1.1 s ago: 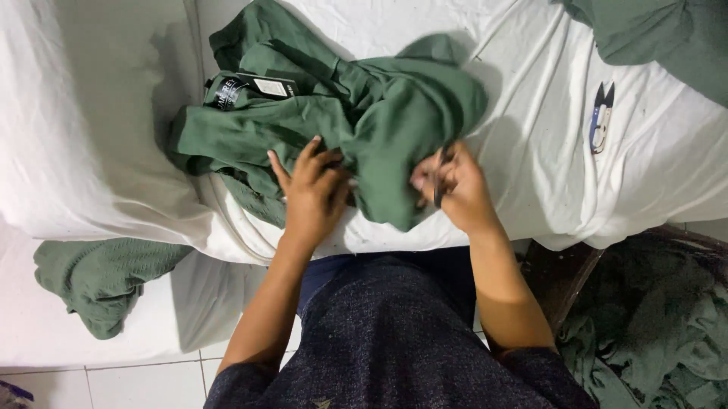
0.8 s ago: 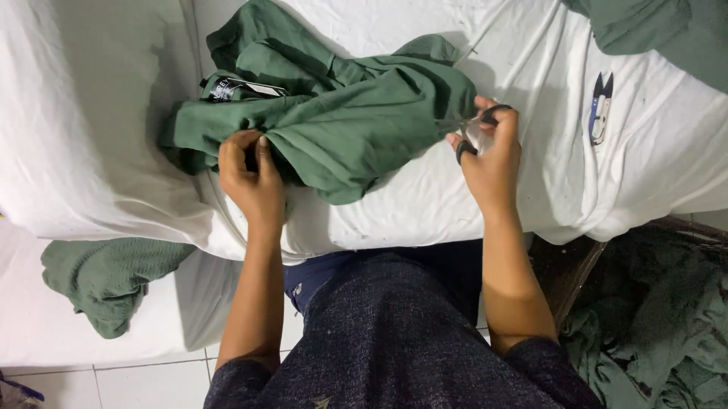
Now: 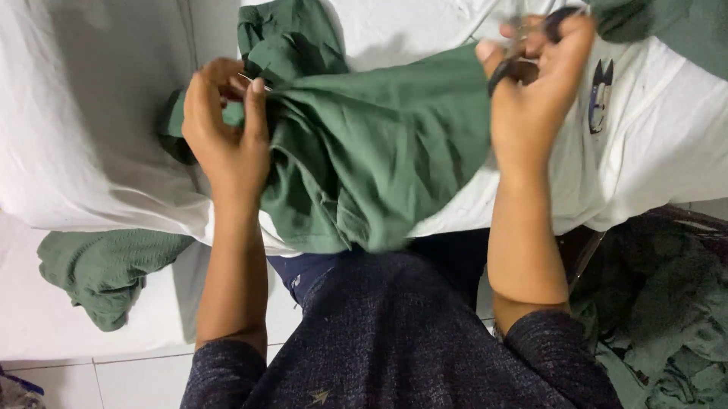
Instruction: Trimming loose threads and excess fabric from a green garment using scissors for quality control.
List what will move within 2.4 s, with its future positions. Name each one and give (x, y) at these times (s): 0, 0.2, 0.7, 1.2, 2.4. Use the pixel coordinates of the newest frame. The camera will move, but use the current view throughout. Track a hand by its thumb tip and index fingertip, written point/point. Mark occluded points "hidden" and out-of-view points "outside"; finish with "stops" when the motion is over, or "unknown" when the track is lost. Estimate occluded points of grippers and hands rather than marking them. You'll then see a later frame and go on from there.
green garment with hang tag: (336, 131) (320, 116) (314, 119) stops
black-handled scissors: (521, 43) (468, 120) (444, 136) (480, 85) (450, 114)
left hand: (250, 86)/(250, 93) (302, 153)/(293, 146) (236, 154)/(229, 153) (297, 189)/(293, 159) (293, 183)/(289, 180)
right hand: (487, 51)/(540, 38) (431, 135)/(455, 113) (434, 143)/(446, 129) (453, 82)/(480, 82) (419, 127)/(446, 120)

